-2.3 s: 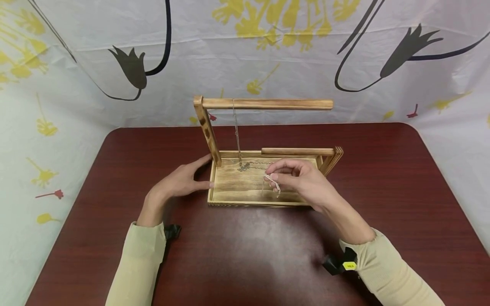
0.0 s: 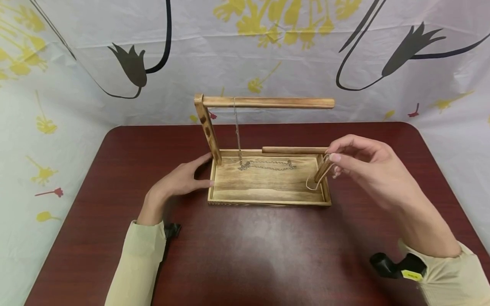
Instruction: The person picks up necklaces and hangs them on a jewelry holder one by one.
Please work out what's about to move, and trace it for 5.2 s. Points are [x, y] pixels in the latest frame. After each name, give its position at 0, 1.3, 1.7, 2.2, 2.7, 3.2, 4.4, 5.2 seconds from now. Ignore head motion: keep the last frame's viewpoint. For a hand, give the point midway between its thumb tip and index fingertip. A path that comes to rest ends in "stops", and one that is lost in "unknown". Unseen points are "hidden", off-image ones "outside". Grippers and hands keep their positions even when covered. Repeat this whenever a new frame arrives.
thin pale snake-chain necklace: [316, 173] [354, 152] [361, 146] [366, 138] [366, 128] [355, 123] [329, 112] [314, 113]
right hand: [333, 157] [372, 138] [381, 132] [392, 121] [388, 112] [375, 108] [342, 96] [327, 96]

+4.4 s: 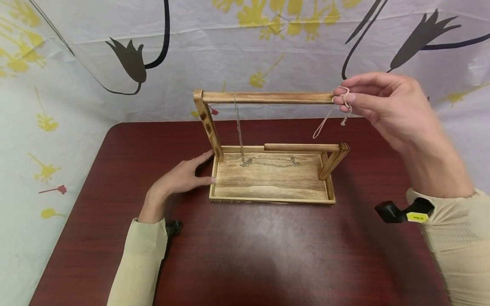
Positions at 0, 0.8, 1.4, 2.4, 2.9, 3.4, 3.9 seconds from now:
thin pale snake-chain necklace: [335, 108] [318, 108] [300, 113] [274, 117] [262, 118] [258, 118] [258, 121]
right hand: [348, 90] [332, 91] [311, 102] [278, 104] [266, 105] [269, 105] [273, 110]

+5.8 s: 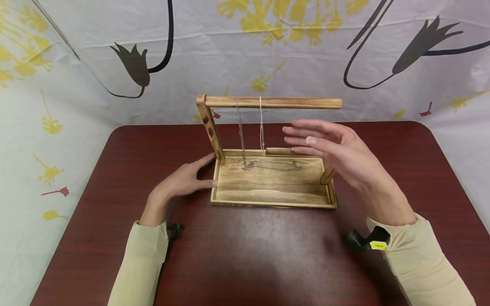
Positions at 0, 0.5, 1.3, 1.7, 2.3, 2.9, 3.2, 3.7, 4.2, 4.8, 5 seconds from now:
right hand: [304, 132] [320, 141] [317, 164] [313, 168] [309, 170] [303, 170] [297, 172] [293, 170] [290, 169] stops

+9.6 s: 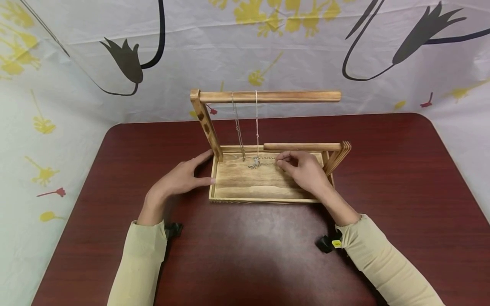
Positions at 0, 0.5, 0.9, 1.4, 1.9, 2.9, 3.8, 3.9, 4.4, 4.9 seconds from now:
silver link-chain necklace with charms: [269, 162] [271, 163] [274, 165] [275, 166] [275, 169] [279, 174] [295, 166] [297, 164] [310, 158] [319, 156]
right hand: [281, 162] [283, 160] [282, 159] [282, 160] [283, 165] [284, 170] [297, 157] [300, 154] [315, 149] [328, 147]

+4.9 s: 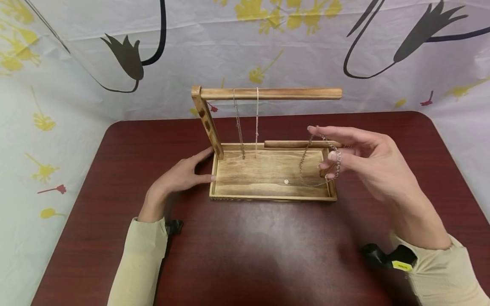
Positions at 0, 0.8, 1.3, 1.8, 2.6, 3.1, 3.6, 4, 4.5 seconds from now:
silver link-chain necklace with charms: [320, 153] [359, 149] [383, 143] [402, 137] [395, 119] [381, 110] [369, 102] [357, 101] [330, 108]
right hand: [329, 145] [372, 134] [405, 124] [428, 113] [422, 87] [405, 81] [393, 70] [376, 70] [352, 74]

